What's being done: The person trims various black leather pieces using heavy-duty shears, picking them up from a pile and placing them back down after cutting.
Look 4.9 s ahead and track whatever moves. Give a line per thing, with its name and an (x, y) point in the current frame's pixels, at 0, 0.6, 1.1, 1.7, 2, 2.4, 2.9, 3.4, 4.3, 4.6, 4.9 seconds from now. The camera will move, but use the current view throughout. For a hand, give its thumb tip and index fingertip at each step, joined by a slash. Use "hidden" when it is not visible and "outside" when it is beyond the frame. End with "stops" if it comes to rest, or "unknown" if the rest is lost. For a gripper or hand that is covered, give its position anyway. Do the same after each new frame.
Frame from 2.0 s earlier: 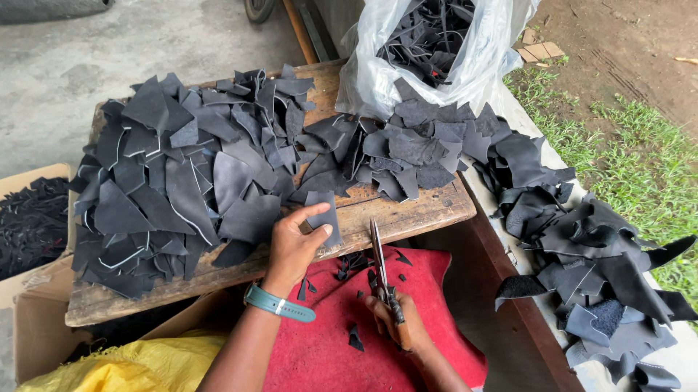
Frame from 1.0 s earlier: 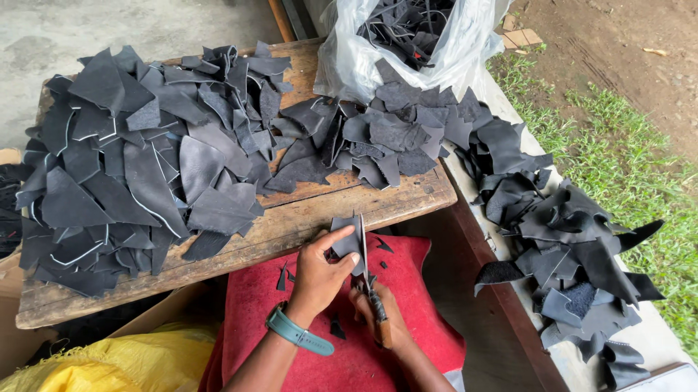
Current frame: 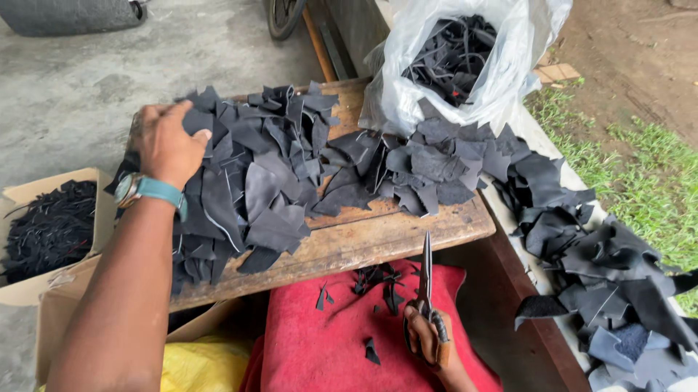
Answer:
heavy-duty shears: (425, 305) (424, 307) (427, 306) (422, 307) (415, 308) (385, 318) (393, 323) (399, 322) (403, 320) (353, 367) (418, 308)
jagged black leather piece: hidden hidden hidden (348, 217) (328, 234) (345, 238) (364, 245) (375, 262) (380, 283) (159, 102) (197, 133)
left hand: (203, 122)/(180, 90) (367, 157)/(359, 155) (371, 129)/(365, 129) (352, 238)/(343, 218) (339, 252)/(314, 217) (359, 260)/(356, 233) (376, 269)/(372, 238) (389, 287)/(385, 254) (378, 285)/(370, 253) (189, 120)/(153, 92) (194, 127)/(158, 95)
right hand: (409, 308)/(414, 329) (408, 313)/(412, 332) (412, 309)/(413, 329) (405, 311)/(410, 334) (396, 317)/(403, 337) (375, 336)/(375, 337) (380, 329)/(383, 345) (384, 326)/(385, 339) (389, 323)/(389, 333) (376, 342)/(371, 353) (400, 322)/(397, 325)

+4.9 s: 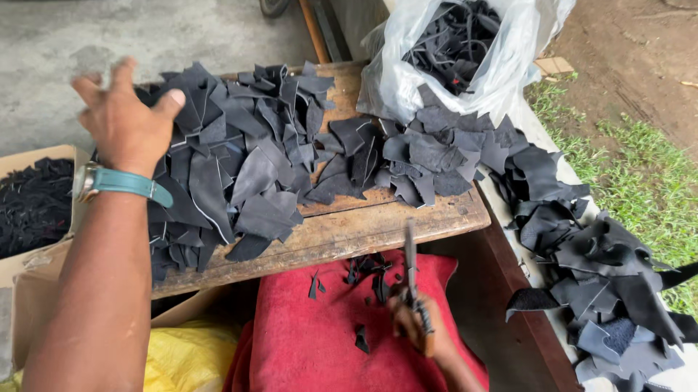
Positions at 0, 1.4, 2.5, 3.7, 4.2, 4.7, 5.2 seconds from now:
heavy-duty shears: (413, 294) (421, 284) (417, 286) (385, 307) (409, 309) (405, 304) (422, 296)
pointed black leather piece: hidden hidden (347, 178) (353, 218) (358, 225) (179, 46) (154, 105)
left hand: (179, 100)/(136, 62) (327, 192)/(318, 188) (352, 186)/(348, 159) (364, 250)/(364, 217) (365, 254)/(361, 220) (202, 89)/(191, 57) (334, 138)/(329, 127)
right hand: (396, 308)/(392, 311) (403, 292)/(404, 308) (399, 292)/(401, 310) (371, 314)/(376, 325) (391, 315)/(396, 334) (395, 312)/(399, 332) (401, 308)/(403, 329)

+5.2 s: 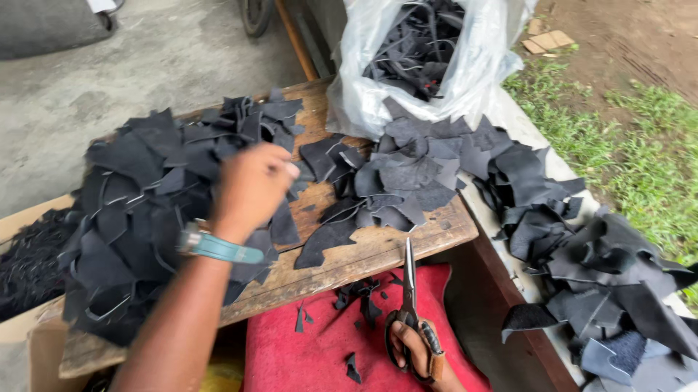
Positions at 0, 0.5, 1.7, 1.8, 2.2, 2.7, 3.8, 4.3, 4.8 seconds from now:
heavy-duty shears: (409, 314) (404, 311) (386, 297) (395, 291) (406, 266) (382, 337) (397, 272) (388, 335) (380, 338)
long curved black leather piece: hidden hidden (327, 273) (328, 285) (356, 320) (332, 240) (349, 327) (326, 274) (346, 263)
left hand: (287, 169)/(281, 158) (398, 179)/(395, 162) (313, 277)/(294, 249) (315, 291)/(295, 262) (345, 345)/(350, 315) (335, 266)/(332, 237) (338, 348)/(336, 303) (330, 284)/(323, 249) (348, 278)/(344, 240)
right hand: (388, 329)/(394, 351) (397, 328)/(402, 350) (354, 323)/(354, 323) (361, 311)/(361, 313) (376, 287)/(380, 288) (365, 350)/(366, 356) (375, 302)/(378, 302) (374, 350)/(376, 354) (367, 353)/(366, 349)

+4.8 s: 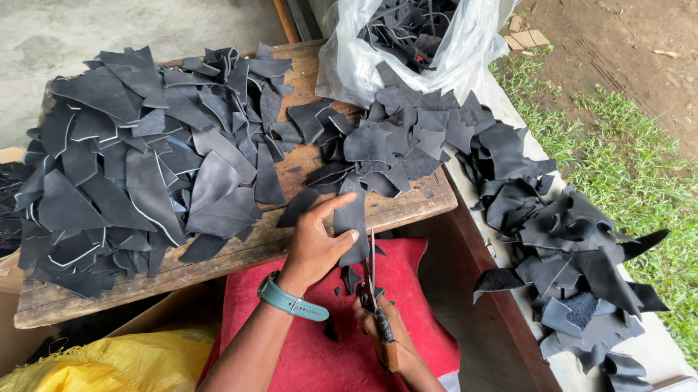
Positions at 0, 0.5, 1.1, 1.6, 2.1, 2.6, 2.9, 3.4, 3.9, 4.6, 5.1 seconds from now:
heavy-duty shears: (372, 299) (374, 291) (377, 294) (386, 289) (399, 274) (396, 273) (400, 274) (399, 274) (400, 271) (376, 293) (363, 293)
long curved black leather piece: (351, 221) (356, 237) (361, 262) (270, 185) (108, 71) (97, 108) stops
broad notched black leather piece: hidden hidden hidden hidden hidden hidden hidden hidden (386, 143) (306, 189) (311, 227)
left hand: (353, 234)/(353, 197) (358, 248)/(359, 210) (361, 257)/(362, 229) (266, 188)/(256, 160) (133, 75)/(119, 52) (388, 136)/(373, 127) (374, 132)/(369, 125) (374, 146)/(365, 132) (380, 128)/(369, 121) (304, 199)/(302, 182) (307, 245)/(310, 220)
right hand: (359, 312)/(357, 309) (358, 298)/(360, 308) (360, 296)/(360, 306) (371, 293)/(376, 310) (385, 279)/(386, 299) (385, 279)/(386, 299) (388, 279)/(389, 300) (387, 279)/(388, 299) (386, 277)/(387, 297) (360, 306)/(361, 310) (350, 305)/(357, 320)

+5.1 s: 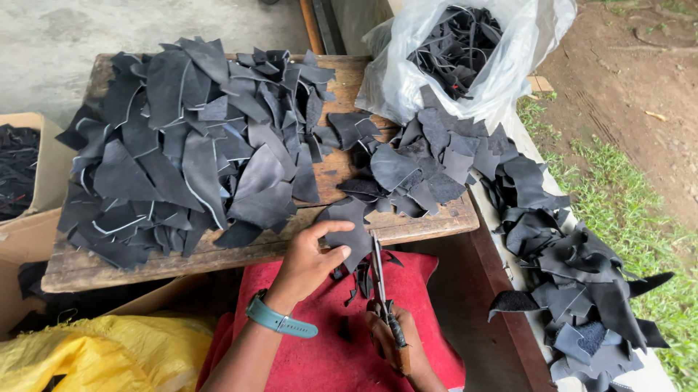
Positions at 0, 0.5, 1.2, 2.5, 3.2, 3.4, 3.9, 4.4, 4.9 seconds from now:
heavy-duty shears: (383, 303) (386, 304) (384, 314) (392, 300) (404, 291) (407, 289) (440, 309) (445, 313) (438, 313)
broad notched black leather piece: (349, 231) (367, 232) (371, 233) (381, 251) (268, 118) (204, 66) (198, 83) stops
left hand: (345, 248)/(350, 224) (370, 254)/(375, 227) (376, 254)/(375, 224) (390, 273)/(389, 240) (276, 137)/(267, 103) (208, 77)/(194, 38) (423, 278)/(429, 268) (428, 272)/(423, 264) (452, 176)/(455, 164)
right hand: (369, 313)/(374, 328) (368, 313)/(367, 317) (370, 320)/(372, 332) (377, 304)/(375, 319) (390, 300)/(391, 318) (393, 295)/(395, 314) (420, 303)/(414, 318) (427, 310)/(417, 320) (417, 309)/(411, 319)

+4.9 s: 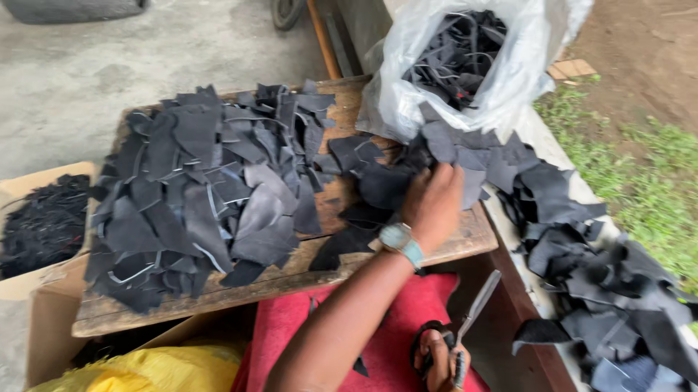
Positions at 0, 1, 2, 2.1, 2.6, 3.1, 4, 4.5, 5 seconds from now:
heavy-duty shears: (458, 338) (395, 326) (392, 335) (391, 334) (383, 335) (387, 339) (404, 328) (415, 328) (426, 319)
small dark grey leather piece: hidden (361, 266) (357, 259) (359, 260) (360, 258) (363, 258) (396, 292) (176, 116) (194, 134)
left hand: (455, 190)/(457, 177) (345, 272)/(330, 248) (354, 271)/(339, 226) (359, 274)/(357, 242) (365, 272)/(360, 243) (367, 275)/(360, 244) (401, 319)/(402, 283) (181, 132)/(169, 110) (422, 201)/(410, 190)
right hand: (435, 334)/(429, 344) (375, 336)/(375, 346) (374, 343)/(378, 363) (373, 343)/(378, 362) (368, 350)/(368, 340) (370, 345)/(373, 362) (388, 333)/(386, 343) (403, 334)/(405, 354) (412, 324)/(411, 343)

